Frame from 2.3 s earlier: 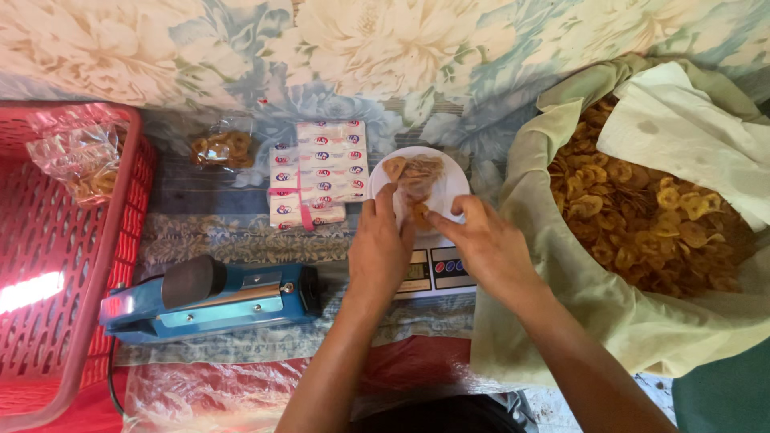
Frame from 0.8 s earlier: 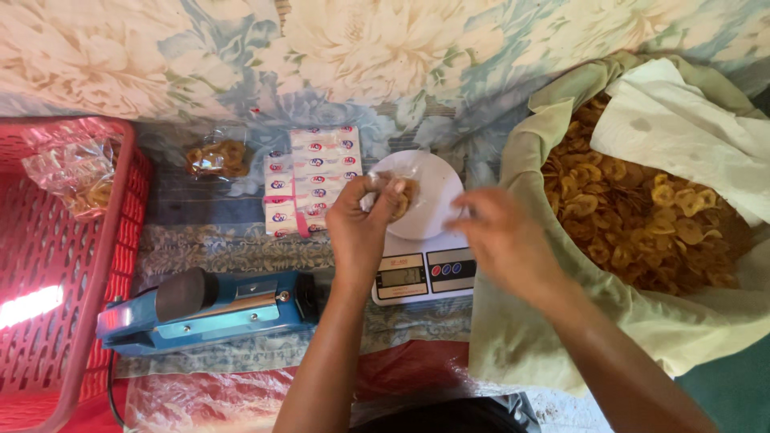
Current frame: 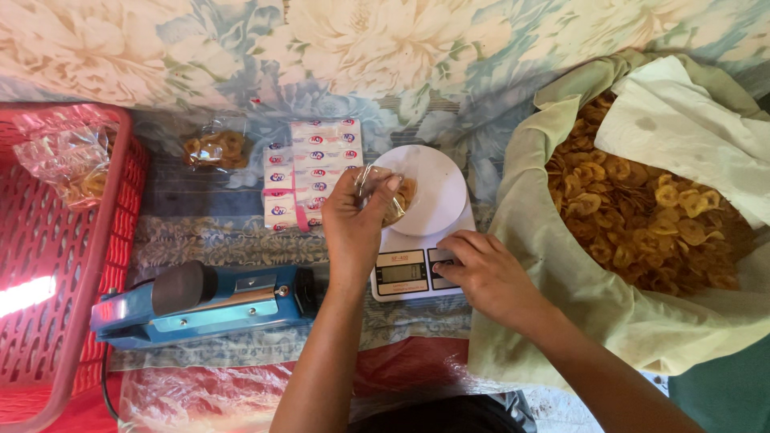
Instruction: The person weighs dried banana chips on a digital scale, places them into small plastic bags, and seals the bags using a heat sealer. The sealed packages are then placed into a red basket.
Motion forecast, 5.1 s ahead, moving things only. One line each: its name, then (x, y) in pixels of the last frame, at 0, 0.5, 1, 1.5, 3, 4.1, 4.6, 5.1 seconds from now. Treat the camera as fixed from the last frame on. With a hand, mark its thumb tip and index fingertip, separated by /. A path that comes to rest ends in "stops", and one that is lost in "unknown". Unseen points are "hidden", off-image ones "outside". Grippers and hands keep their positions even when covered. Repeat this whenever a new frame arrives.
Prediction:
small clear bag of banana chips: (390, 195) (395, 204) (407, 183) (413, 190) (418, 200) (404, 214) (417, 218) (368, 278)
left hand: (394, 182)/(388, 178) (397, 191)/(396, 184) (416, 213)/(401, 167) (394, 193)/(397, 183) (406, 212)/(399, 175) (366, 179)/(376, 174) (411, 205)/(376, 158) (356, 305)/(321, 269)
right hand: (460, 279)/(441, 267) (447, 228)/(444, 197) (438, 186)/(442, 175) (438, 185)/(442, 173) (452, 169)/(445, 171) (445, 195)/(436, 171) (445, 195)/(434, 195) (371, 241)/(364, 249)

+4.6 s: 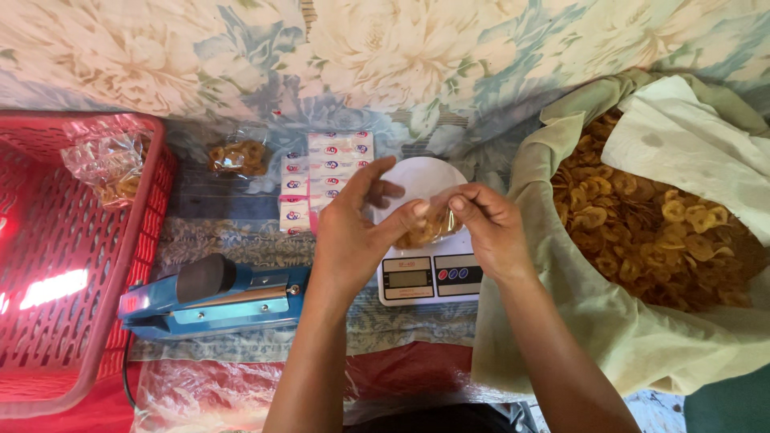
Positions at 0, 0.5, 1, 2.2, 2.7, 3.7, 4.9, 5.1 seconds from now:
small clear bag of banana chips: (427, 223) (379, 279) (356, 270) (265, 257) (233, 252) stops
left hand: (421, 209)/(391, 164) (366, 303)/(334, 268) (339, 262)/(340, 278) (249, 303)/(256, 298) (222, 314)/(227, 302) (201, 309)/(215, 312) (211, 313)/(224, 311) (211, 314)/(224, 314)
right hand: (455, 202)/(445, 203) (383, 245)/(376, 252) (368, 227)/(353, 220) (289, 292)/(288, 255) (270, 301)/(233, 282) (285, 298)/(277, 290) (257, 311)/(245, 284) (255, 309)/(242, 283)

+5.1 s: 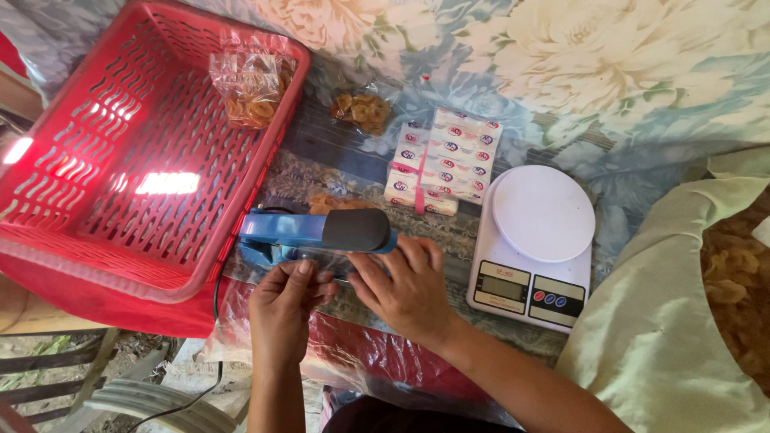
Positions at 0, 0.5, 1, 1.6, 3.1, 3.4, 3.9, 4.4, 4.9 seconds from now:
left hand: (301, 265)/(311, 268) (309, 269)/(333, 271) (336, 273)/(349, 273) stops
right hand: (352, 278)/(352, 250) (365, 275)/(354, 263) (387, 299)/(381, 282) (280, 229)/(281, 181) (339, 235)/(326, 210) (345, 233)/(328, 205) (344, 232)/(328, 199) (343, 233)/(327, 199) (341, 235)/(324, 205)

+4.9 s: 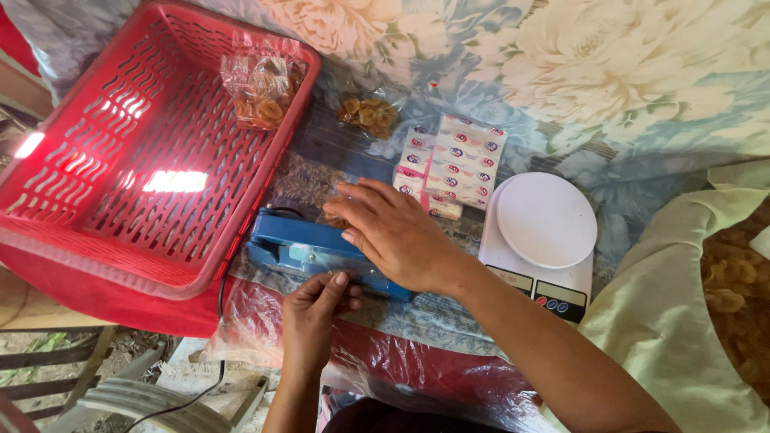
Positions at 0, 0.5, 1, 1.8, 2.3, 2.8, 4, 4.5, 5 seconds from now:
small clear bag of banana chips: (333, 214) (334, 212) (345, 209) (354, 195) (349, 206) (349, 205) hidden (326, 216) (329, 218)
left hand: (340, 276)/(352, 276) (339, 275)/(350, 276) (339, 272)/(350, 272) (334, 264)/(346, 268) (338, 261)/(351, 261) (333, 262)/(344, 261) (338, 264)/(352, 262) stops
right hand: (347, 239)/(332, 209) (346, 235)/(333, 206) (393, 152)/(375, 152) (364, 209)/(361, 179) (365, 206)/(360, 195) (370, 201)/(365, 192) (301, 217)/(297, 182) (337, 221)/(322, 199) (344, 223)/(325, 205)

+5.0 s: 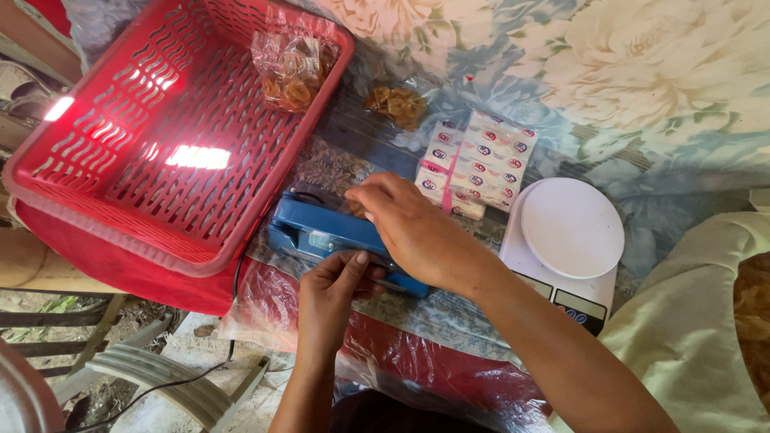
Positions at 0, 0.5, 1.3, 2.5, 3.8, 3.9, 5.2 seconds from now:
small clear bag of banana chips: (354, 209) (357, 209) (358, 211) (356, 212) (366, 204) (368, 203) (566, 267)
left hand: (360, 256)/(373, 260) (362, 257)/(373, 264) (362, 259)/(373, 266) (359, 259)/(372, 268) (364, 255)/(374, 260) (363, 254)/(375, 260) (561, 281)/(530, 215)
right hand: (372, 216)/(355, 196) (388, 225)/(356, 191) (391, 230)/(357, 190) (389, 228)/(359, 192) (402, 271)/(401, 245) (404, 270)/(400, 247) (648, 240)/(629, 236)

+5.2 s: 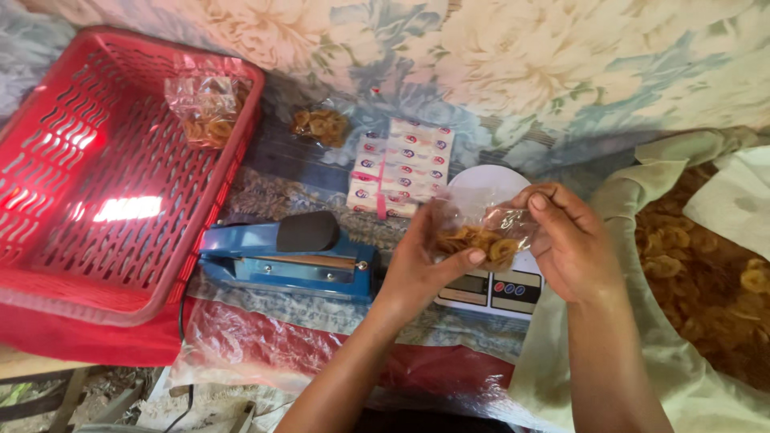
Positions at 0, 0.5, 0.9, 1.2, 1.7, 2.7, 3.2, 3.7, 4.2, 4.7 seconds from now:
small clear bag of banana chips: (481, 238) (488, 236) (490, 239) (487, 241) (486, 222) (179, 57) (119, 84) (150, 82) (134, 82) (134, 82)
left hand: (477, 251)/(446, 199) (475, 246)/(473, 226) (477, 244)/(479, 226) (472, 238)/(477, 228) (478, 245)/(472, 219) (166, 68)/(146, 30) (100, 78)/(109, 68) (122, 60)/(106, 41) (102, 38)/(52, 6) (391, 328)/(406, 310)
right hand: (540, 201)/(526, 201) (502, 246)/(495, 233) (509, 244)/(500, 230) (516, 236)/(497, 226) (495, 252)/(497, 228) (513, 236)/(501, 213) (481, 225)/(473, 211) (459, 213)/(455, 201) (429, 215)/(420, 209) (416, 206)/(412, 190)

